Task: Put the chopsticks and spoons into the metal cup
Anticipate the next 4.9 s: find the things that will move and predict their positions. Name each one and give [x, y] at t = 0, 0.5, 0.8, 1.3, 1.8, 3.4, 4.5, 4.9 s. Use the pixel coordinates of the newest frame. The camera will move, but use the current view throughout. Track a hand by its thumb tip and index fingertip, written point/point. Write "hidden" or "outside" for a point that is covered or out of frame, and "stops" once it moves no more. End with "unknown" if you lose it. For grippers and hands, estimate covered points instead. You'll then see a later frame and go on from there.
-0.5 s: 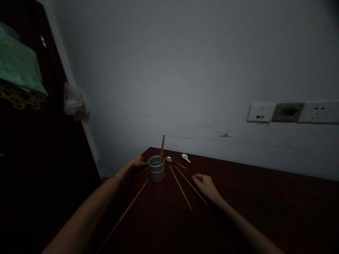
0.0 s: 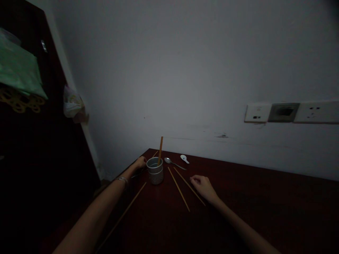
brown wooden chopstick: [160, 151] [160, 151] [160, 151] [159, 150] [159, 138] [120, 175] [129, 177] [128, 177]
brown wooden chopstick: [161, 151] [161, 151] [161, 151] [160, 150] [161, 138] [202, 177] [194, 176] [194, 176]
right hand: [191, 178]/[189, 183] [191, 178]/[190, 183] [191, 178]/[189, 183] [191, 178]/[189, 183] [191, 176]/[189, 181] [201, 173]/[204, 178] [179, 183]/[182, 185] [175, 192]/[177, 190]

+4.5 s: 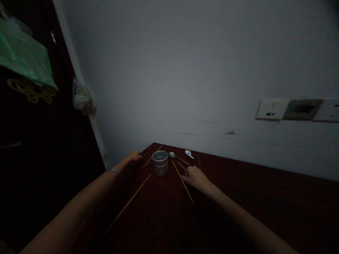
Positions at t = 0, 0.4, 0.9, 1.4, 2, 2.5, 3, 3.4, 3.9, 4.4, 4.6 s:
wooden chopstick: [183, 182] [181, 186] [170, 191] [167, 189] stops
wooden chopstick: [152, 157] [152, 157] [152, 157] [152, 157] [152, 157] [152, 157] [152, 157] [152, 157] [147, 161] [150, 162] [151, 162]
brown wooden chopstick: [135, 167] [135, 167] [135, 167] [135, 167] [135, 167] [135, 167] [135, 167] [135, 167] [139, 163] [143, 159] [144, 158]
left hand: [144, 159]/[141, 161] [143, 153]/[140, 158] [143, 149]/[141, 154] [137, 154]/[136, 156] [137, 154]/[137, 157] [136, 155]/[137, 157] [138, 163]/[135, 164] [138, 168]/[136, 168] [137, 166]/[138, 167] [143, 164]/[144, 164] [144, 163]/[144, 161]
right hand: [183, 177]/[186, 178] [179, 184]/[181, 183] [167, 189]/[170, 186] [180, 175]/[181, 176] [194, 159]/[195, 163] [189, 157]/[188, 160] [197, 158]/[198, 162] [200, 167]/[202, 165] [211, 169]/[210, 167] [209, 168]/[208, 168] [203, 169]/[202, 168]

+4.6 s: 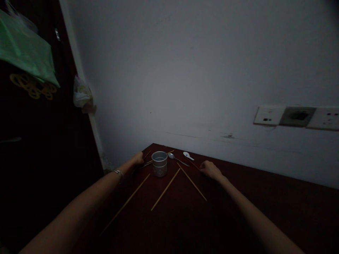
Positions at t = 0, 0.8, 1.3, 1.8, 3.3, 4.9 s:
metal cup: [159, 164] [159, 164] [160, 164] [166, 163] hidden [154, 148]
long metal spoon: [148, 164] [148, 164] [148, 164] [148, 164] [148, 164] [156, 161]
left hand: [143, 163]/[143, 161] [162, 150]/[161, 144] [163, 164]/[162, 147] [167, 164]/[168, 145] unknown
right hand: [202, 171]/[201, 170] [211, 172]/[209, 172] [224, 180]/[220, 178] [227, 185]/[222, 182] [224, 191]/[217, 185] [190, 179]/[190, 179]

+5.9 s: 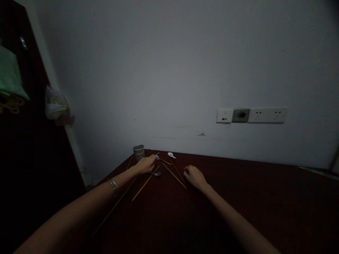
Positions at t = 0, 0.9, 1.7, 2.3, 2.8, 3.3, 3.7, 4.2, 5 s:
left hand: [153, 165]/[157, 162] [208, 188]/[207, 182] [207, 186]/[202, 176] [208, 186]/[203, 179] [207, 186]/[203, 179] [209, 187]/[204, 178] [209, 187]/[204, 178] [210, 188]/[204, 179] [171, 166]/[168, 165]
right hand: [186, 171]/[185, 173] [233, 195]/[231, 191] [234, 195]/[232, 189] [234, 195]/[233, 187] [233, 193]/[230, 181] [230, 192]/[230, 186] [230, 192]/[231, 186] [230, 193]/[231, 186] [186, 168]/[184, 167]

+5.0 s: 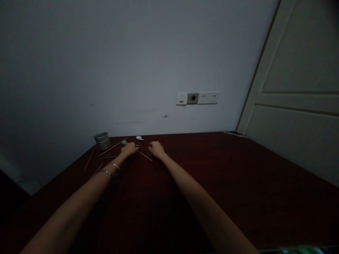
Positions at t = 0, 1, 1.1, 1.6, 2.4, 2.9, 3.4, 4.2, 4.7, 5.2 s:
wooden chopstick: [141, 153] [141, 152] [141, 152] [143, 146] [168, 153] [168, 157] [167, 159] [165, 166] [165, 170] [162, 172]
brown wooden chopstick: [145, 149] [144, 148] [144, 148] [154, 143] [168, 151] [169, 156] [168, 158] [166, 165] [166, 169] [164, 172]
right hand: [150, 147]/[149, 147] [145, 149]/[146, 148] [145, 149]/[146, 147] [155, 145]/[155, 144] [168, 154]/[167, 154] [167, 157]/[167, 157] [166, 160]/[166, 160] [164, 161]/[168, 164] [162, 165]/[167, 167] [168, 164]/[169, 168]

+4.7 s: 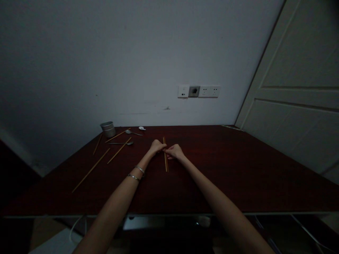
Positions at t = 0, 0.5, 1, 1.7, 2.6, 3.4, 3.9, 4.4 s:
left hand: [167, 146]/[165, 150] [166, 149]/[163, 149] [164, 148]/[160, 147] [164, 148]/[160, 147] [159, 140]/[156, 143] [100, 146]/[98, 149] [97, 154]/[97, 156] [114, 155]/[113, 157]
right hand: [162, 151]/[167, 152] [168, 151]/[169, 154] [167, 152]/[169, 154] [162, 157]/[165, 158] [163, 153]/[164, 154] [132, 144]/[131, 146] [121, 143]/[120, 144] [121, 145]/[121, 145]

